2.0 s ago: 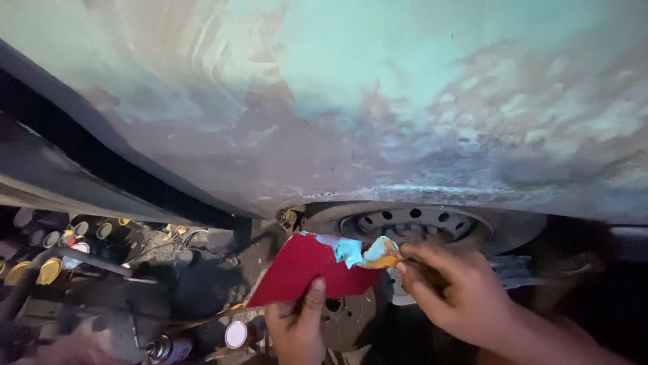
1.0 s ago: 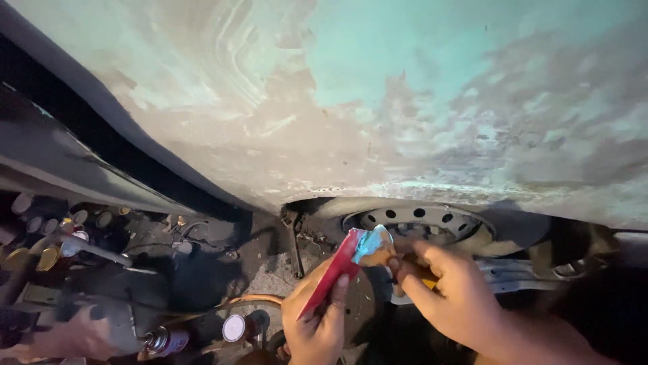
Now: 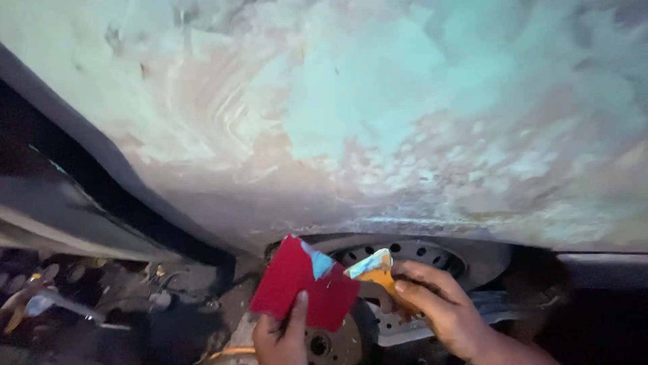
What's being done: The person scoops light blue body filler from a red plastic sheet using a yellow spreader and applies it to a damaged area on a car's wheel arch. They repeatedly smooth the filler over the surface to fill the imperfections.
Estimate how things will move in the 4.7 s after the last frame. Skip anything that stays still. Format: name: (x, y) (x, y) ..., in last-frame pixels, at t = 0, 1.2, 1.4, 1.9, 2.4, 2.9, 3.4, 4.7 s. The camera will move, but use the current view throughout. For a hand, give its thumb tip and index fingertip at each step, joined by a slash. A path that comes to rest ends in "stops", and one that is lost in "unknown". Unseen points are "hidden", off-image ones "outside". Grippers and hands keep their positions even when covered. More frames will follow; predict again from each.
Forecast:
red plastic sheet: (305, 285) (293, 281) (293, 281) (294, 281) (289, 283) (289, 283) (283, 285) (282, 289)
yellow filler spreader: (375, 271) (431, 105) (435, 154) (448, 114) (427, 68) (453, 119) (463, 147) (422, 103)
left hand: (302, 297)/(291, 290) (284, 287)/(269, 272) (284, 288)/(266, 269) (284, 287)/(270, 269) (279, 290)/(264, 273) (277, 289)/(267, 269) (272, 293)/(264, 275) (270, 299)/(260, 280)
right hand: (404, 283)/(393, 264) (436, 159)/(436, 112) (435, 207)/(436, 153) (443, 176)/(452, 111) (434, 133)/(432, 71) (462, 176)/(461, 117) (457, 207)/(462, 146) (424, 156)/(425, 110)

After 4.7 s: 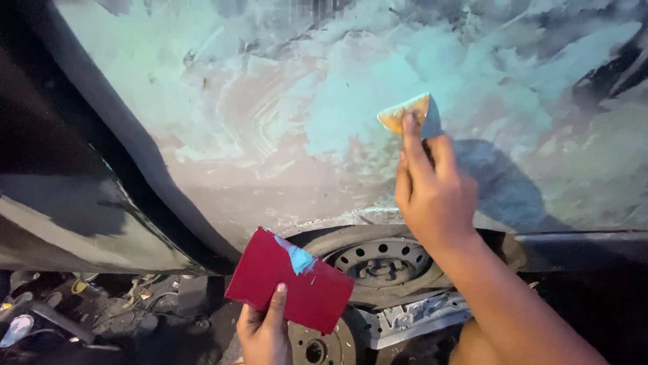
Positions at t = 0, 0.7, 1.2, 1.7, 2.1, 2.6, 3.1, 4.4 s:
red plastic sheet: (290, 280) (295, 277) (290, 282) (298, 277) (300, 277) (308, 272) (301, 274) (294, 277)
yellow filler spreader: (406, 116) (389, 67) (423, 172) (431, 143) (448, 143) (431, 143) (470, 108) (431, 186)
left hand: (281, 287)/(269, 274) (286, 282)/(275, 266) (281, 288)/(271, 275) (289, 282)/(279, 271) (292, 281)/(279, 268) (300, 275)/(288, 262) (294, 279)/(279, 267) (284, 281)/(272, 266)
right hand: (408, 156)/(408, 120) (399, 117)/(387, 68) (428, 212)/(424, 169) (438, 186)/(428, 144) (456, 181)/(453, 143) (435, 190)/(429, 146) (464, 151)/(474, 115) (431, 221)/(431, 184)

